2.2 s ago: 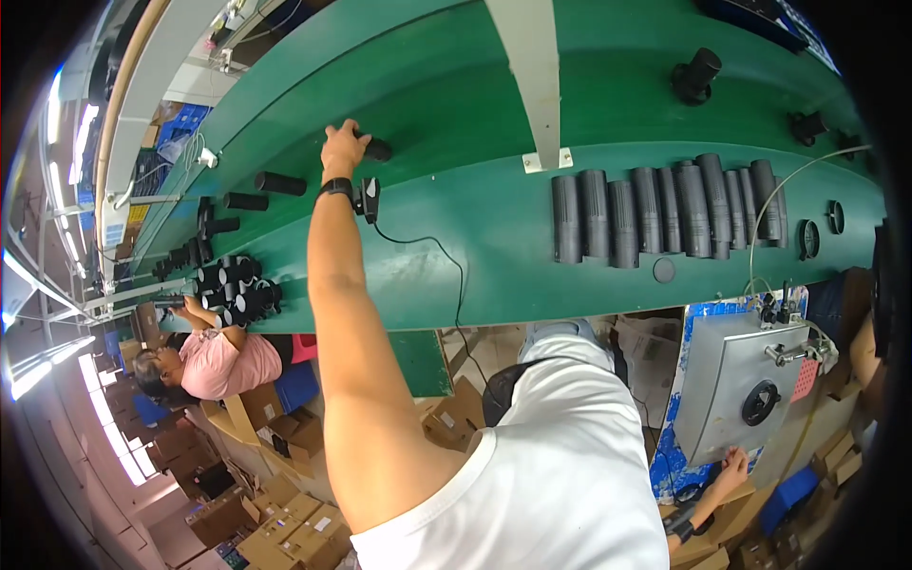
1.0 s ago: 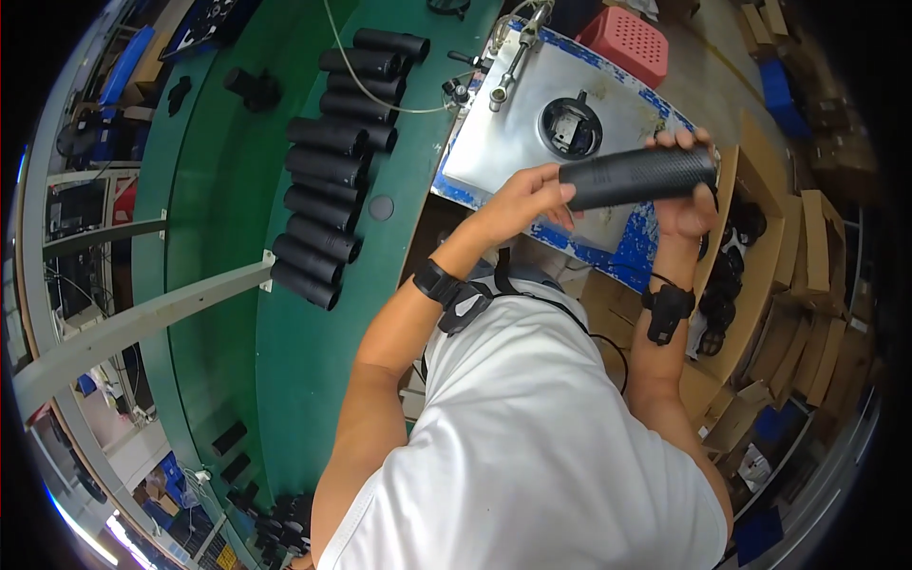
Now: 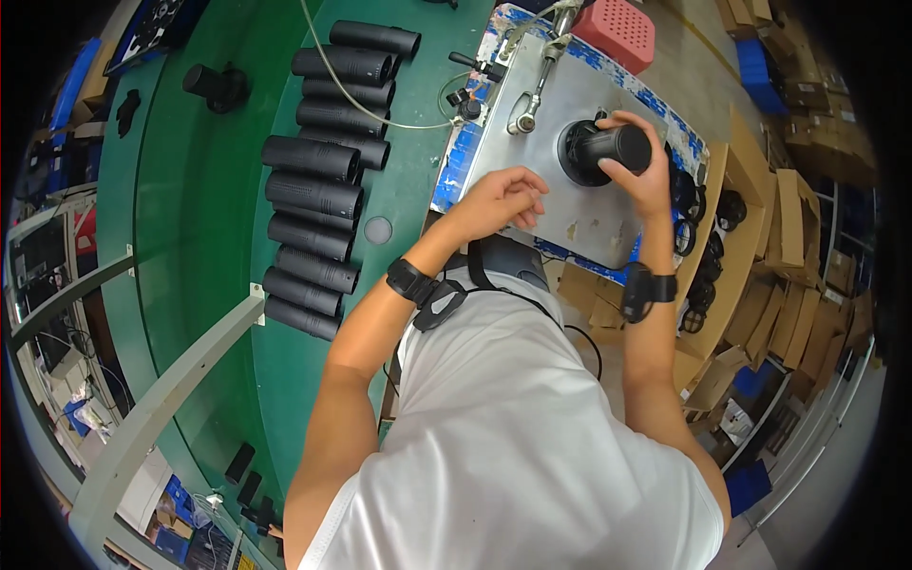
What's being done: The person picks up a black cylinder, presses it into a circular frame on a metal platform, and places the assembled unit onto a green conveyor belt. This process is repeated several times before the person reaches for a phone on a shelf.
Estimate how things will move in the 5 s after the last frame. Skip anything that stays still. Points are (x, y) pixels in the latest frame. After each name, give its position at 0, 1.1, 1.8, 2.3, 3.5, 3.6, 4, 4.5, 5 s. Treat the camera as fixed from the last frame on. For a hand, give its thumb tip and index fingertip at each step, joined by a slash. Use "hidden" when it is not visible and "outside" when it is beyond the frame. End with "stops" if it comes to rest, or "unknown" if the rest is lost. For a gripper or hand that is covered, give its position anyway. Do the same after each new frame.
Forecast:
black perforated cylinder: (613, 148) (676, 155) (181, 212) (190, 204) (183, 179) stops
black circular frame: (584, 152) (633, 147) (200, 215) (210, 202) (208, 174) stops
black circular frame: (684, 238) (684, 238) (685, 238) (686, 238) (591, 182) (587, 179) (595, 155) (593, 152) (587, 151)
left hand: (532, 194)/(543, 191) (468, 40)/(455, 21) (194, 180)/(164, 198) (168, 208)/(137, 220) (564, 151)/(553, 165) (567, 155)/(554, 163) (583, 149)/(578, 123) (576, 133)/(593, 110) (536, 129)/(542, 118)
right hand: (609, 149)/(626, 118) (691, 155)/(696, 124) (652, 189)/(647, 179) (666, 227)/(676, 221) (590, 185)/(603, 159) (584, 184)/(594, 160) (593, 158)/(605, 147) (589, 164)/(614, 134) (570, 181)/(619, 136)

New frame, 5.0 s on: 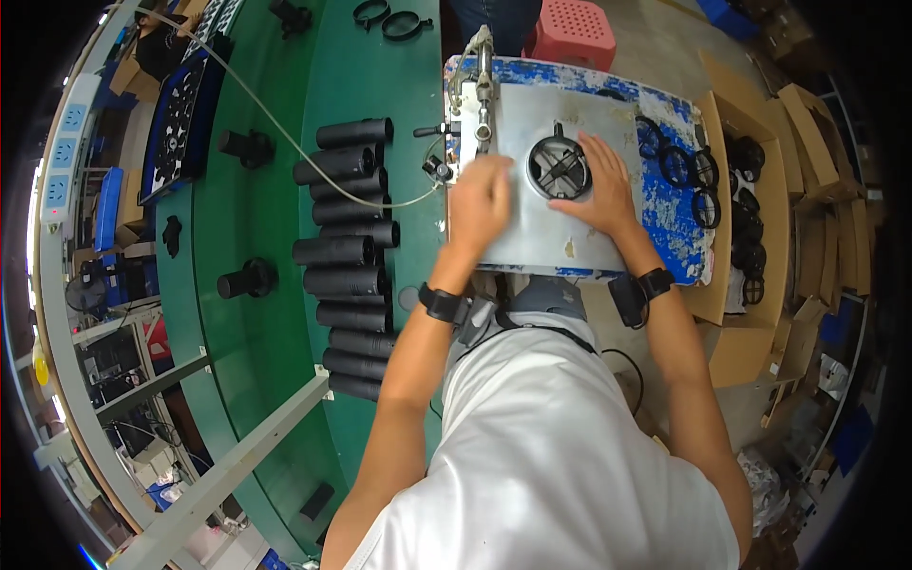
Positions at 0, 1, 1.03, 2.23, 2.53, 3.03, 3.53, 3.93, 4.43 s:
black perforated cylinder: (355, 386) (355, 386) (355, 386) (355, 386) (357, 403) (454, 227) (590, 160) (582, 149) (578, 153)
left hand: (499, 169)/(501, 156) (563, 209)/(553, 187) (565, 209)/(554, 187) (361, 386)/(354, 401) (361, 397)/(372, 397) (395, 259)/(451, 239) (522, 231)/(530, 230) (519, 228)/(528, 226) (514, 233)/(525, 230)
right hand: (559, 201)/(584, 139) (572, 167)/(591, 156) (572, 167)/(592, 157) (593, 183)/(603, 201) (544, 201)/(555, 214) (484, 179)/(440, 143) (594, 173)/(597, 136) (563, 153)/(580, 134) (563, 149)/(574, 126)

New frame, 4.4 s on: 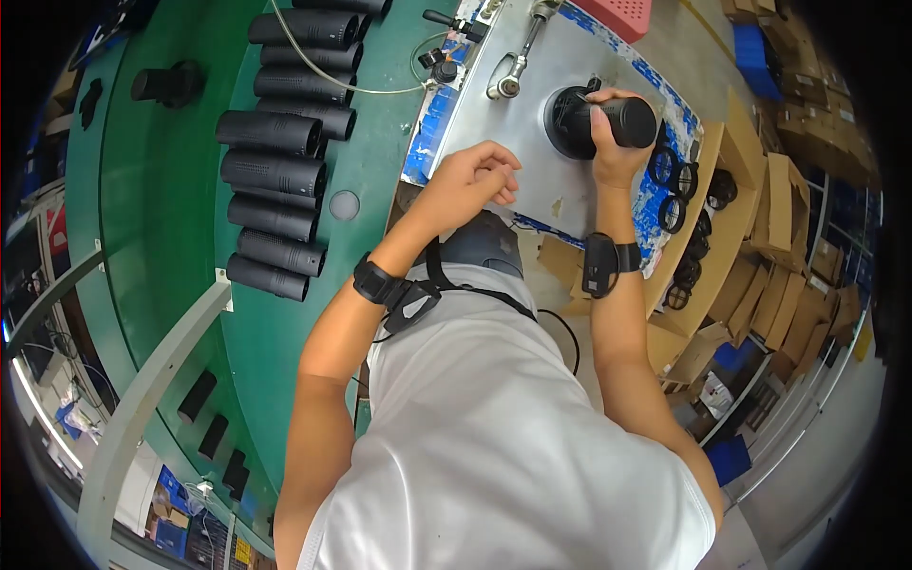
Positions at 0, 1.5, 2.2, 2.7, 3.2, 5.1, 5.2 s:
black perforated cylinder: (610, 123) (479, 188) (149, 216) (191, 161) stops
black circular frame: (573, 123) (441, 204) (173, 207) (228, 152) stops
black circular frame: (671, 214) (671, 214) (671, 214) (658, 216) (652, 209) (571, 118) (570, 116)
left hand: (507, 172)/(517, 171) (506, 208)/(459, 95) (150, 193)/(146, 203) (173, 139)/(153, 121) (647, 179)/(630, 163) (553, 97)/(561, 73) (552, 92)/(564, 72)
right hand: (599, 111)/(621, 97) (466, 239)/(450, 103) (665, 191)/(660, 183) (640, 217)/(646, 220) (631, 251)/(643, 245) (561, 132)/(601, 98) (556, 137)/(603, 100)

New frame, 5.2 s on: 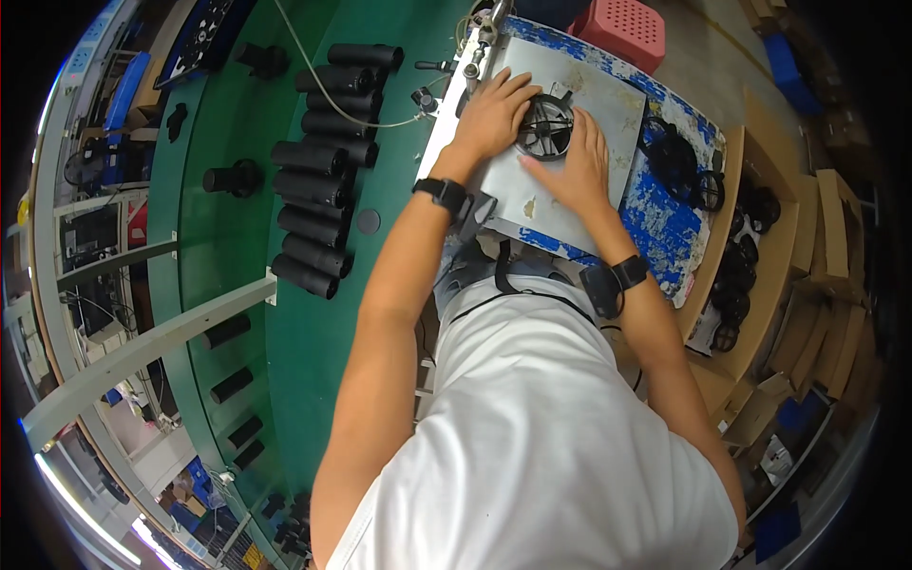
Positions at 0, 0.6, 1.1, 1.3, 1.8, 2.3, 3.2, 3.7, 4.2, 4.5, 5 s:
left hand: (528, 108)/(537, 88) (502, 100)/(509, 90) (442, 18)/(438, 28) (437, 18)/(440, 20) (530, 163)/(536, 141) (538, 124)/(526, 108) (529, 138)/(528, 116) (543, 171)/(534, 148) (559, 169)/(550, 144) (295, 181)/(293, 170) (226, 228)/(208, 238)
right hand: (538, 148)/(576, 106) (532, 158)/(577, 103) (532, 159)/(577, 105) (545, 144)/(581, 99) (559, 126)/(578, 123) (555, 117)/(566, 90) (558, 125)/(575, 111) (572, 125)/(577, 115) (576, 124)/(598, 119) (617, 201)/(612, 207) (489, 235)/(491, 233)

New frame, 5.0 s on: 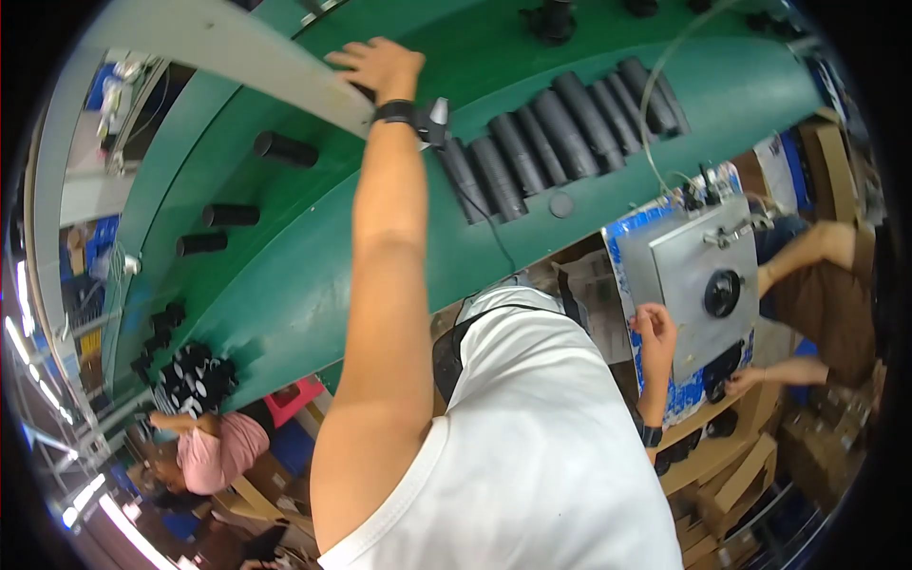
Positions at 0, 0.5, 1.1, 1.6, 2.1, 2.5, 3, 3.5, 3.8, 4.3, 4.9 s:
black perforated cylinder: (365, 88) (466, 56) (736, 331) (759, 325) (748, 297) (749, 295) (743, 298) (740, 297) (746, 297) (799, 363) (777, 303)
black circular frame: (721, 292) (721, 292) (721, 292) (721, 292) (721, 292) (721, 292) (721, 292) (721, 292) (721, 292) (781, 318) (719, 281)
left hand: (410, 60)/(375, 48) (456, 48)/(457, 30) (689, 330)/(696, 305) (663, 296)/(659, 301) (641, 281)/(639, 288) (633, 288)/(633, 294) (657, 293)/(655, 301) (707, 176)/(710, 170) (690, 171)/(683, 161) (689, 150)/(687, 141) (712, 253)/(711, 261)
right hand: (641, 311)/(638, 309) (647, 322)/(646, 317) (747, 347)/(749, 302) (757, 333)/(777, 327) (741, 278)/(758, 285) (731, 290)/(742, 277) (734, 284)/(747, 283) (729, 285)/(746, 284) (729, 286)/(746, 285) (788, 337)/(799, 336) (801, 327)/(800, 275)

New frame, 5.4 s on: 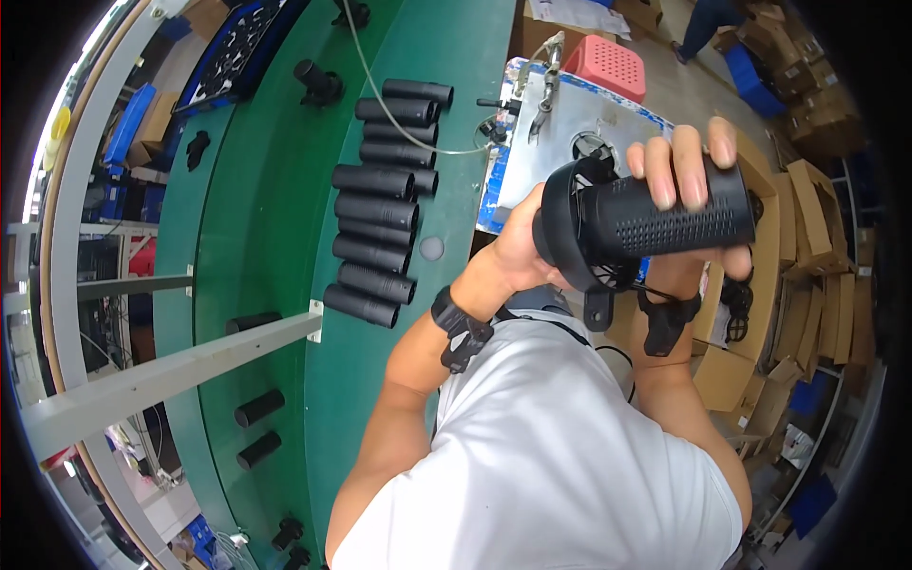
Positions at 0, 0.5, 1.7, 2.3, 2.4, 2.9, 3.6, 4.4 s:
black perforated cylinder: (658, 214) (638, 211) (338, 179) (260, 233) (263, 217) stops
black circular frame: (587, 225) (563, 221) (362, 169) (279, 237) (282, 222) stops
black circular frame: (674, 217) (674, 217) (674, 217) (674, 217) (674, 217) (661, 216) (658, 116) (657, 157)
left hand: (549, 172)/(605, 195) (528, 166)/(580, 178) (389, 189)/(346, 171) (263, 226)/(238, 246) (289, 222)/(259, 229) (440, 169)/(432, 152) (619, 114)/(620, 124) (607, 142)/(611, 158)
right hand: (744, 294)/(723, 154) (716, 333)/(700, 152) (471, 215)/(459, 158) (666, 218)/(676, 208) (670, 231)/(686, 223) (651, 247)/(662, 242) (658, 179)/(669, 151) (630, 172)/(632, 161)

